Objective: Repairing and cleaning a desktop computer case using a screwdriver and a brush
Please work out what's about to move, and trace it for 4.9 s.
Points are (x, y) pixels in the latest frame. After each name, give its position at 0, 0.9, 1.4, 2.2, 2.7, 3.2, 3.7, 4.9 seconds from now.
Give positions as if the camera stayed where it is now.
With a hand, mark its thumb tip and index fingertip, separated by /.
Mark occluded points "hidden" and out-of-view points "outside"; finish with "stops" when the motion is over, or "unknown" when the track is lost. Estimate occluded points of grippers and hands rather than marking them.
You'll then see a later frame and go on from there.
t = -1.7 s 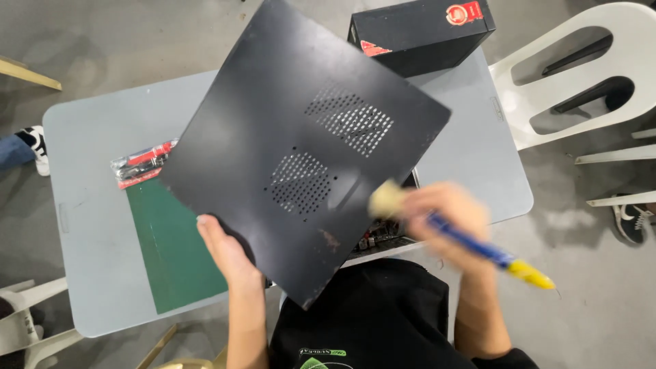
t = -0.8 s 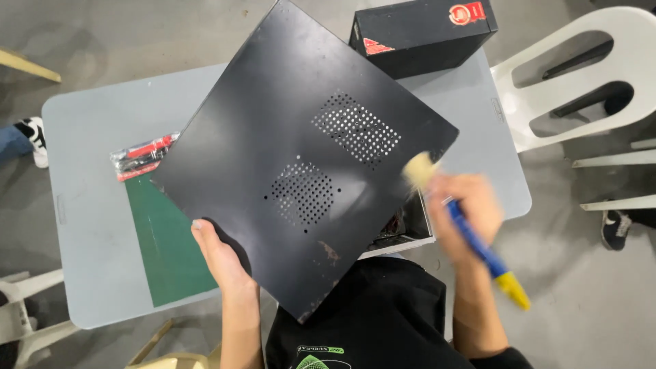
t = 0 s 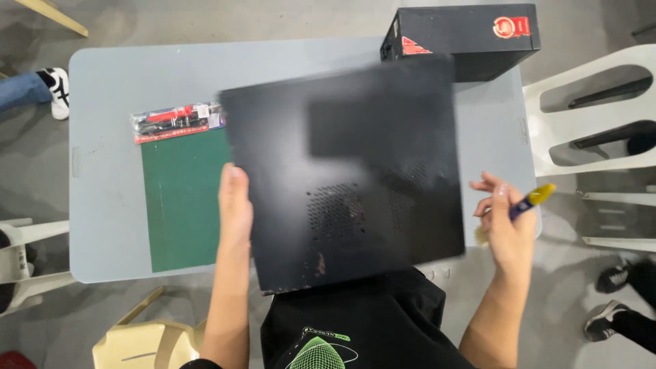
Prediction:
black vented side panel: (346, 174) (353, 188) (355, 189) (354, 188) (356, 185) (357, 179) stops
blue and yellow paintbrush: (515, 211) (456, 202) (451, 204) (459, 240) (453, 261) (457, 248) (459, 249) (459, 243)
left hand: (235, 171)/(230, 166) (269, 177)/(265, 166) (276, 179)/(267, 160) (300, 291)/(285, 238) (296, 281)/(282, 236) (290, 273)/(281, 236) (290, 270)/(283, 235) (282, 268)/(282, 233)
right hand: (503, 186)/(485, 178) (442, 192)/(446, 187) (441, 193)/(444, 187) (434, 238)/(448, 208) (421, 270)/(448, 219) (419, 261)/(447, 212) stops

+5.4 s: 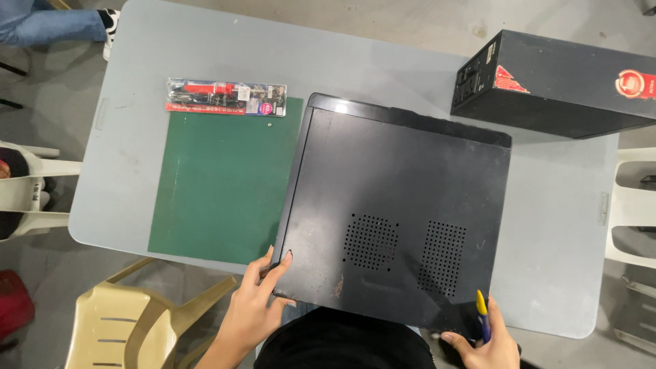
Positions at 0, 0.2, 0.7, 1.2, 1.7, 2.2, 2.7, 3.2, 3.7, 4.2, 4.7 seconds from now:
blue and yellow paintbrush: (485, 323) (483, 321) (480, 315) (481, 315) (478, 320) (479, 324) (506, 323) (496, 253) (481, 252) (507, 250) (558, 157)
left hand: (283, 296)/(289, 259) (277, 295)/(289, 260) (296, 302)/(290, 256) (286, 297)/(289, 257) (252, 157)/(249, 148) (267, 122)/(264, 124) (246, 166)/(257, 168) (224, 185)/(232, 185) (272, 194)/(277, 197) (252, 195)/(271, 205) (263, 192)/(279, 202)
right hand: (443, 332)/(489, 295) (445, 329)/(489, 296) (445, 327)/(481, 290) (445, 328)/(480, 292) (447, 330)/(483, 297) (445, 332)/(478, 291) (476, 325)/(481, 301) (490, 258)/(489, 260) (470, 263)/(487, 248) (502, 248)/(501, 251) (555, 145)/(541, 144)

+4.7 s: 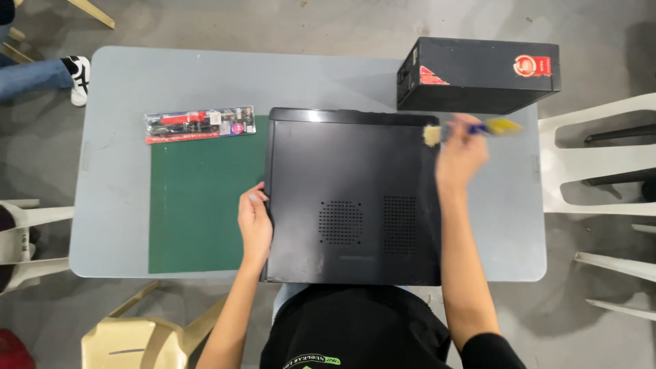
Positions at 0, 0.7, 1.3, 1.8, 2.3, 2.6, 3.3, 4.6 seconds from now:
blue and yellow paintbrush: (472, 129) (273, 143) (301, 241) (309, 131) (309, 270) (331, 196) (335, 245) (388, 261)
left hand: (250, 195)/(265, 202) (240, 193)/(256, 201) (237, 194)/(252, 201) (236, 195)/(251, 202) (252, 198)/(267, 206) (270, 200)/(279, 208) (281, 195)/(281, 198) (273, 194)/(283, 205)
right hand: (467, 121)/(459, 122) (252, 149)/(261, 149) (281, 237)/(294, 248) (288, 122)/(294, 127) (295, 266)/(312, 274) (317, 185)/(331, 190) (326, 242)/(340, 251) (377, 253)/(393, 273)

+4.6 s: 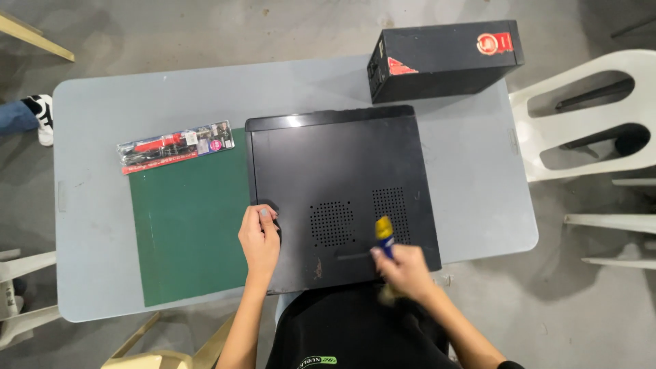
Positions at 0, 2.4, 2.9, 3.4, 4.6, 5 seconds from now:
blue and yellow paintbrush: (386, 254) (435, 195) stops
left hand: (261, 207)/(274, 216) (370, 218)/(375, 218) (368, 215)/(375, 216) (376, 217)/(379, 213) (354, 210)/(355, 207) (354, 209)/(354, 207)

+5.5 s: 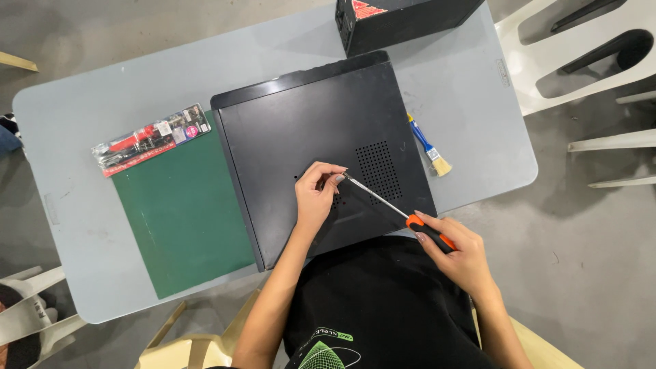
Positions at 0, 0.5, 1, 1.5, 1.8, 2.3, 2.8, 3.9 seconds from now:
orange and black screwdriver: (405, 215) (411, 210) (391, 211) (381, 221) (401, 244) (417, 296) (422, 292) (423, 282)
small silver screw: (345, 174) (348, 177) (338, 175) (343, 172) (379, 187) (402, 241) (414, 233) (411, 225)
left hand: (342, 171)/(344, 171) (347, 172)/(348, 172) (336, 170)/(337, 169) (345, 177)/(342, 164) (339, 173)/(343, 167) (347, 180)/(352, 177) (398, 240)/(421, 206) (381, 233)/(419, 207)
right hand: (418, 234)/(416, 217) (428, 222)/(422, 213) (402, 226)/(403, 208) (389, 243)/(390, 228) (406, 270)/(403, 257) (423, 316)/(416, 309) (425, 314)/(417, 307) (422, 302)/(425, 296)

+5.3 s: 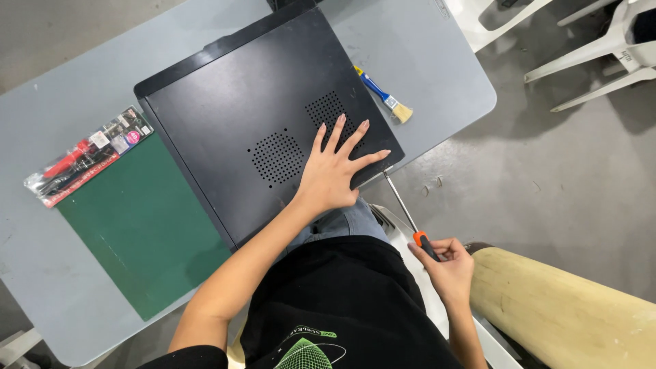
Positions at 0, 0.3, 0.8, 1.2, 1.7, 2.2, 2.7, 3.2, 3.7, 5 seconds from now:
right hand: (411, 247)/(427, 248) (421, 238)/(407, 253) (404, 245)/(419, 242) (427, 234)/(406, 250) (421, 233)/(416, 239) (408, 253)/(418, 245) (423, 235)/(416, 245) (424, 235)/(416, 248) (411, 247)/(425, 240) (401, 248)/(410, 242)

